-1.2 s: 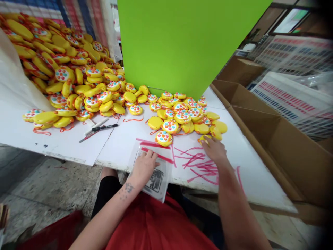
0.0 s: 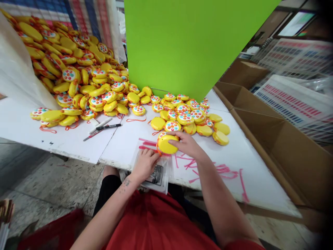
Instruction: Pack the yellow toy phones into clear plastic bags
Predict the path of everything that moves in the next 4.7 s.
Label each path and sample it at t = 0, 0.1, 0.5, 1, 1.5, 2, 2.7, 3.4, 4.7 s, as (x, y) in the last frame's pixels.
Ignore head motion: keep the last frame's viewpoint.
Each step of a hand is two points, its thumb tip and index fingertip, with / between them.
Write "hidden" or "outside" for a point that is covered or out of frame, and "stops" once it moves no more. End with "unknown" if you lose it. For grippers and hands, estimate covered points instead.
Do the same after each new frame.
yellow toy phone: (168, 144) (165, 146) (157, 157) (158, 154) (157, 167) (160, 171) (162, 173) (161, 171) (161, 165)
clear plastic bag: (157, 172) (157, 172) (157, 173) (157, 171) (158, 173) (159, 171) (162, 173) (162, 172) (161, 164)
pink adhesive backing strip: hidden hidden hidden hidden hidden (160, 150) (159, 151) (191, 150) hidden
left hand: (158, 159)/(161, 157) (158, 159)/(161, 156) (156, 157)/(157, 157) (156, 158)/(156, 157) (160, 157)/(158, 158) (153, 151)/(151, 150) (158, 155)/(163, 153) (157, 155)/(155, 158) (151, 151)/(152, 154)
right hand: (169, 142)/(165, 135) (164, 141)/(160, 137) (149, 141)/(143, 141) (166, 152)/(163, 144) (168, 152)/(165, 140) (176, 149)/(175, 137) (170, 146)/(167, 140) (201, 150)/(200, 146) (179, 149)/(176, 148)

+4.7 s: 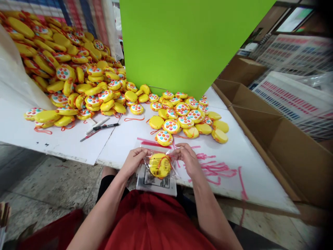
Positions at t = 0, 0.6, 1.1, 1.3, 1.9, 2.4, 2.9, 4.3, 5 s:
yellow toy phone: (160, 165) (269, 111) hidden hidden hidden hidden hidden hidden hidden
yellow toy phone: (164, 138) (164, 138) (160, 138) (162, 141) (173, 141) (154, 154) (155, 160) (163, 173) (165, 174)
clear plastic bag: (160, 165) (270, 111) hidden hidden hidden hidden hidden hidden hidden
clear plastic bag: hidden hidden (156, 174) (156, 171) (156, 170) (156, 173) (156, 171) (162, 174) (164, 174)
left hand: (149, 151)/(150, 154) (158, 161)/(158, 157) (158, 159)/(157, 157) (155, 155)/(156, 155) (156, 155)/(157, 147) (157, 156)/(156, 156) (157, 156)/(155, 156) (158, 154)/(164, 151) (161, 155)/(166, 151)
right hand: (178, 149)/(175, 148) (232, 139)/(245, 131) (158, 145)/(158, 136) (162, 146)/(161, 134) (179, 144)/(181, 135) (159, 149)/(156, 146) (165, 150)/(161, 146) (162, 150)/(155, 139) (165, 148)/(160, 135)

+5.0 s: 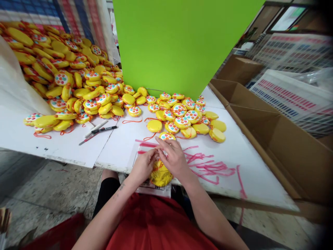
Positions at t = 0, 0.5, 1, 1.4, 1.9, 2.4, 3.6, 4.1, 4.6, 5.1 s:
yellow toy phone: (161, 174) (161, 175) (160, 174) (159, 174) (158, 172) (157, 172) (156, 161) (157, 161) hidden hidden
clear plastic bag: (161, 175) (161, 175) (161, 174) (159, 175) (158, 173) (157, 173) (156, 162) (156, 161) hidden hidden
left hand: (157, 156)/(162, 152) (155, 156)/(159, 152) (153, 155)/(154, 152) (151, 156)/(155, 153) (151, 154)/(155, 153) (150, 154)/(154, 157) (147, 147)/(148, 147) (142, 150)/(143, 153) (151, 154)/(148, 155) (156, 160)/(152, 156)
right hand: (160, 149)/(155, 136) (173, 143)/(169, 137) (159, 154)/(162, 152) (152, 154)/(153, 152) (150, 153)/(153, 151) (148, 152)/(150, 152) (165, 149)/(165, 150) (171, 149)/(170, 150) unknown

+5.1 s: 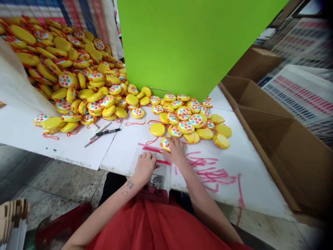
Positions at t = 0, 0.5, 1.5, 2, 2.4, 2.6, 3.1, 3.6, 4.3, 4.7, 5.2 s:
yellow toy phone: (168, 144) (177, 158) (157, 162) (158, 174) (159, 173) (159, 174) (160, 172) (160, 170) (160, 169) (161, 168) (277, 135)
clear plastic bag: (156, 178) (156, 178) (154, 179) (156, 173) (158, 172) (158, 175) (160, 172) (157, 170) (157, 169) (160, 168) (275, 136)
pink adhesive backing strip: hidden hidden hidden (156, 154) (169, 151) (175, 150) (185, 150) (182, 155) hidden hidden hidden
left hand: (157, 166)/(154, 162) (157, 162)/(154, 155) (158, 163)/(156, 163) (153, 156)/(150, 149) (153, 156)/(153, 158) (155, 157)/(159, 155) (152, 155)/(154, 155) (152, 154)/(152, 156) (146, 156)/(148, 158) (151, 154)/(151, 151) (159, 168)/(158, 164)
right hand: (164, 147)/(166, 138) (176, 161)/(172, 150) (167, 156)/(162, 151) (170, 151)/(169, 146) (166, 151)/(164, 144) (158, 153)/(152, 144) (194, 149)/(192, 147) (189, 149)/(188, 147) (174, 156)/(172, 157) (175, 152)/(178, 151) (223, 134)/(234, 130)

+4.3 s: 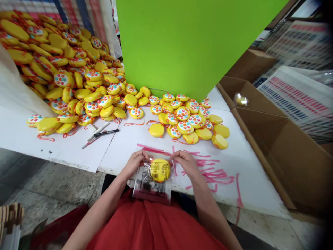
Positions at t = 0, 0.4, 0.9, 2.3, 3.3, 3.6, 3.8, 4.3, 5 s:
yellow toy phone: (160, 170) (161, 169) (276, 136) hidden hidden hidden hidden hidden hidden
yellow toy phone: (220, 142) (220, 142) (220, 142) (195, 138) (155, 164) (155, 166) (153, 175) (157, 173) (158, 173)
clear plastic bag: (158, 171) (160, 169) (274, 137) hidden hidden hidden hidden hidden hidden
pink adhesive backing strip: hidden hidden hidden hidden (160, 156) (158, 155) (156, 155) (156, 153) (188, 153)
left hand: (146, 158)/(148, 159) (151, 156)/(150, 153) (159, 170)/(157, 165) (157, 161)/(153, 145) (155, 159)/(154, 159) (157, 158)/(155, 160) (156, 157)/(153, 154) (152, 155)/(154, 157) (152, 154)/(154, 153)
right hand: (174, 157)/(172, 158) (175, 153)/(178, 152) (223, 134)/(234, 130) (194, 141)/(202, 133) (165, 149)/(162, 149) (164, 154)/(159, 151) (166, 151)/(163, 148) (163, 152)/(159, 147) (198, 153)/(195, 152)

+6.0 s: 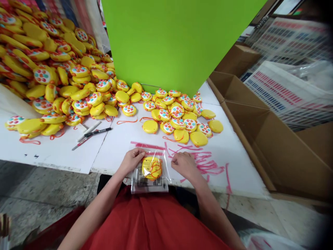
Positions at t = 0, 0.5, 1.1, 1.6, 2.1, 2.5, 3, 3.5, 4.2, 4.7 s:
yellow toy phone: (152, 167) (151, 166) (151, 167) (152, 165) (204, 150) (249, 137) hidden hidden hidden hidden
yellow toy phone: (198, 138) (198, 138) (198, 138) (198, 138) (198, 138) (199, 139) (204, 136) (151, 144) (149, 155) (149, 157)
clear plastic bag: (152, 168) (151, 168) (151, 168) (152, 165) (204, 150) (250, 137) hidden hidden hidden hidden
clear plastic bag: hidden hidden hidden hidden (150, 174) (148, 168) (149, 167) (149, 169) stops
stack of clear plastic bags: (148, 183) (148, 183) (148, 183) (148, 183) (148, 183) (148, 173) stops
pink adhesive backing strip: (170, 154) (196, 152) hidden hidden hidden hidden hidden hidden hidden hidden
left hand: (146, 153)/(146, 154) (145, 152)/(145, 155) (144, 154)/(146, 151) (139, 156)/(141, 159) (153, 165)/(149, 164) (151, 159)/(148, 155) (153, 159)/(149, 153) (151, 157)/(149, 158) (148, 154)/(146, 154) (151, 156)/(148, 156)
right hand: (176, 161)/(176, 162) (208, 151)/(202, 144) (163, 152)/(163, 151) (168, 149)/(165, 148) unknown

